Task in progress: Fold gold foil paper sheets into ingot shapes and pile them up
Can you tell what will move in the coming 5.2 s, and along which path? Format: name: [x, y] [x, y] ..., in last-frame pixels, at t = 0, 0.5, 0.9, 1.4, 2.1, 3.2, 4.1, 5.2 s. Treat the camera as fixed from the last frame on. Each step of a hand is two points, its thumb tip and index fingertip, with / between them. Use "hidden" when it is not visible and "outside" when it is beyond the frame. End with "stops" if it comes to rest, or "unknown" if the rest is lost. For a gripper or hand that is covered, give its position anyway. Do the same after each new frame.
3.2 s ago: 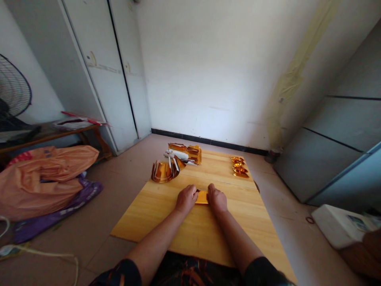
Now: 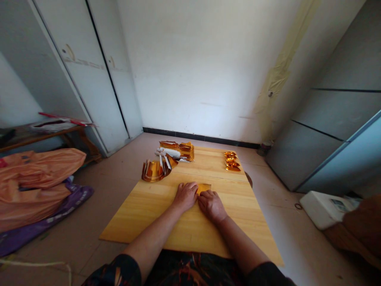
left hand: [196, 194]/[199, 189] [193, 194]/[199, 188] [193, 194]/[199, 188] [197, 195]/[199, 190] [196, 194]/[200, 189] [194, 186]/[195, 177] [191, 189]/[194, 178] [192, 184]/[194, 183]
right hand: [199, 200]/[199, 202] [211, 202]/[209, 205] [205, 199]/[203, 199] [204, 198]/[204, 199] [205, 197]/[203, 197] [210, 188]/[209, 185] [210, 188]/[209, 183] [208, 187]/[208, 189]

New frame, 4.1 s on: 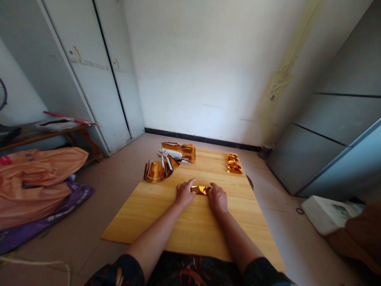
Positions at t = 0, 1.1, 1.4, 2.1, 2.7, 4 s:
left hand: [192, 191]/[196, 179] [194, 186]/[196, 185] [194, 186]/[197, 185] [194, 186]/[194, 186] [195, 189]/[194, 190] [194, 196]/[199, 194]
right hand: [211, 190]/[211, 184] [209, 189]/[209, 191] [210, 189]/[210, 190] [210, 189]/[209, 191] [210, 189]/[209, 191] [208, 191]/[205, 191]

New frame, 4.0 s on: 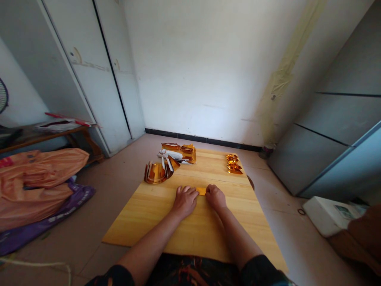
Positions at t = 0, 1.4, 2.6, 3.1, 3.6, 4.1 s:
left hand: [195, 198]/[200, 195] [192, 198]/[197, 196] [196, 198]/[197, 200] [200, 197]/[202, 192] [201, 195]/[202, 194] [196, 189]/[196, 192]
right hand: [209, 192]/[206, 192] [218, 196]/[217, 194] [209, 197]/[207, 200] [207, 199]/[205, 199] [208, 197]/[206, 194] [209, 189]/[206, 190]

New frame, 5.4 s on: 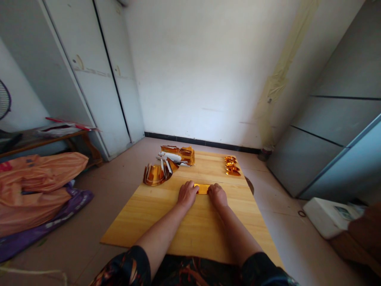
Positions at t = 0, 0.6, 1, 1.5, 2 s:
right hand: [210, 190]/[209, 191] [206, 189]/[206, 189] [199, 193]/[205, 187] [212, 193]/[211, 193] [204, 189]/[210, 185]

